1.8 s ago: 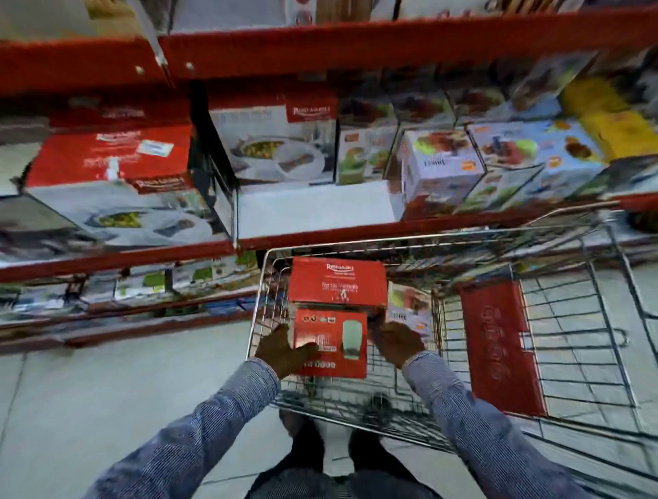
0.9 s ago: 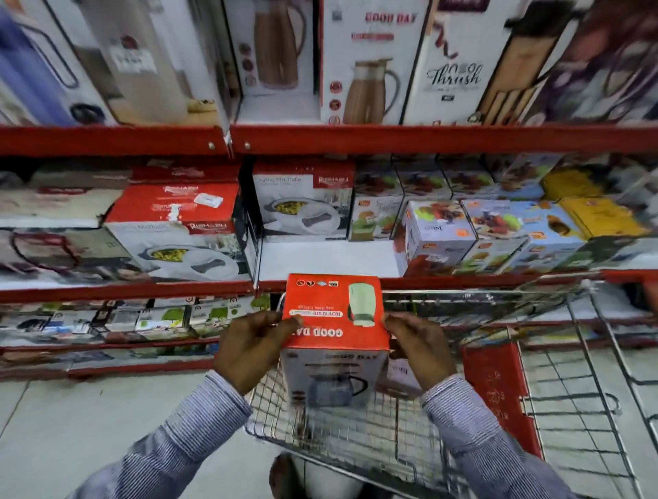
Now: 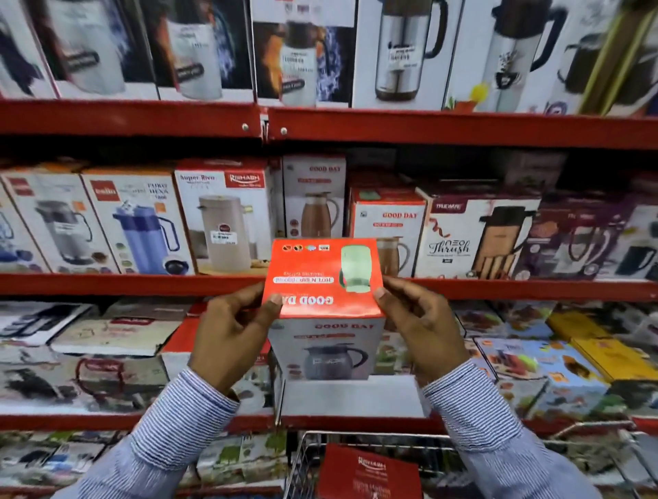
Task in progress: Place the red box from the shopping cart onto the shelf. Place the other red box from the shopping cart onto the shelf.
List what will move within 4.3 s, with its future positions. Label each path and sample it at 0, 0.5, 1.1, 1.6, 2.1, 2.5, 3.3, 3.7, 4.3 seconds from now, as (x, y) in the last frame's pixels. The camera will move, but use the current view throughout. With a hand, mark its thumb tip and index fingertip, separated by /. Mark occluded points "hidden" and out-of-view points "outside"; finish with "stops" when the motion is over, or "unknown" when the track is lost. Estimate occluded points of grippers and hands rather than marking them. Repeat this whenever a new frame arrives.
red and white Good Day flask box: (325, 307) (306, 203) (308, 204) (314, 217) stops
red Rishabh casserole box: (370, 476) (370, 476) (370, 476) (370, 476) (370, 476) (370, 476) (371, 495) (368, 490) (351, 403)
left hand: (280, 298)/(286, 284) (238, 185)/(252, 168) (258, 191)/(255, 167) (281, 186)/(269, 167) (312, 211)/(281, 172) (336, 322)/(325, 277) outside/(327, 489) (331, 476)/(329, 484) (299, 367)/(292, 387)
right hand: (377, 293)/(376, 278) (369, 177)/(368, 163) (355, 184)/(356, 170) (346, 193)/(350, 175) (341, 206)/(349, 173) (376, 312)/(377, 267) outside (420, 481)/(415, 495) (413, 369)/(419, 397)

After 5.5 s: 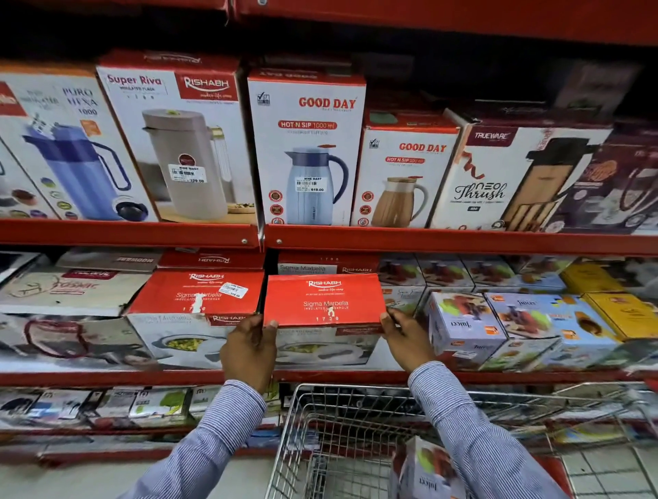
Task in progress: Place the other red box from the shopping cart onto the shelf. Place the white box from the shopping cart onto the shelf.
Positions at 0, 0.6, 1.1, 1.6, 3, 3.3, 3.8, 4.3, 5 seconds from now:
small white juicer box: (430, 472) (430, 472) (430, 472) (440, 469) (425, 328) (419, 327) (417, 322) stops
left hand: (274, 325)/(269, 321) (332, 364)/(299, 327) (430, 476)/(415, 428) (443, 484)/(434, 485) (400, 351)/(393, 326) (398, 348)/(390, 325) (395, 334)/(386, 326) (401, 328)/(386, 327) (378, 344)/(369, 338)
right hand: (381, 315)/(376, 314) (389, 349)/(398, 315) (476, 469)/(479, 447) (465, 481)/(456, 475) (462, 344)/(455, 321) (452, 343)/(445, 322) (434, 322)/(438, 296) (433, 342)/(421, 287) (434, 348)/(425, 293)

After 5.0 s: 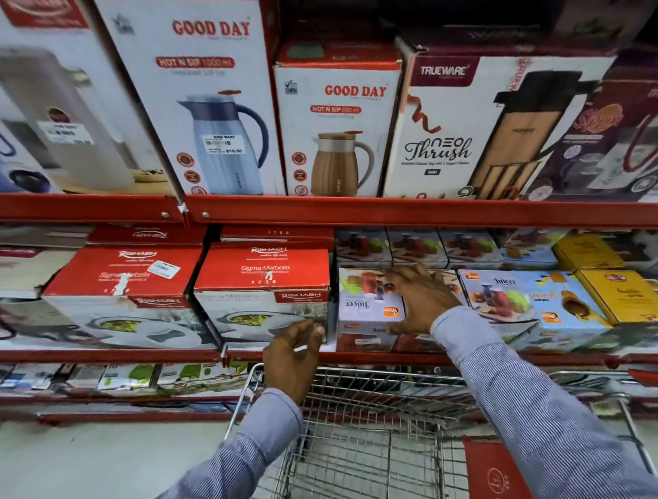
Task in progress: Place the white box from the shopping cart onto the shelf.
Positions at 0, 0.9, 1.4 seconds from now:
left hand: (321, 329)/(315, 322) (225, 330)/(203, 309) (222, 331)/(206, 308)
right hand: (388, 333)/(386, 271) (308, 330)/(324, 298) (307, 334)/(331, 300)

